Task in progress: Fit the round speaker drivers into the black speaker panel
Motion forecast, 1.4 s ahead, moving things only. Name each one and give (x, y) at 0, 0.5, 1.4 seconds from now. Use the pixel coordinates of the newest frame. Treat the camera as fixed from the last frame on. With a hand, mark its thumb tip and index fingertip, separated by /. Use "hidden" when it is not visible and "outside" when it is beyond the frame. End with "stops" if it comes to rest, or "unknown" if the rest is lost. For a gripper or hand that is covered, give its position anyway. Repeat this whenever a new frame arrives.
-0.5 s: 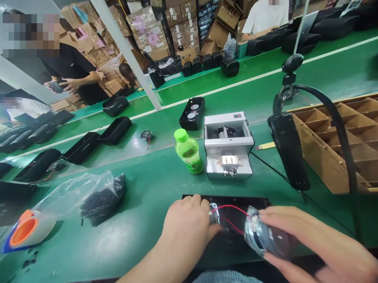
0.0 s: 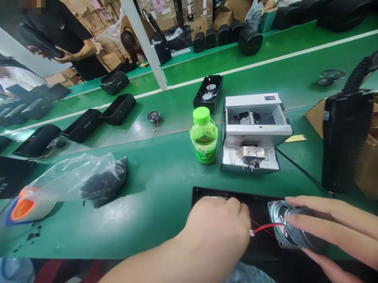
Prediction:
round speaker driver with red wire: (217, 201) (223, 209) (224, 204)
round speaker driver with red wire: (279, 229) (266, 220) (256, 214)
left hand: (242, 229)/(244, 226) (226, 222)/(228, 227) (223, 215)/(234, 207)

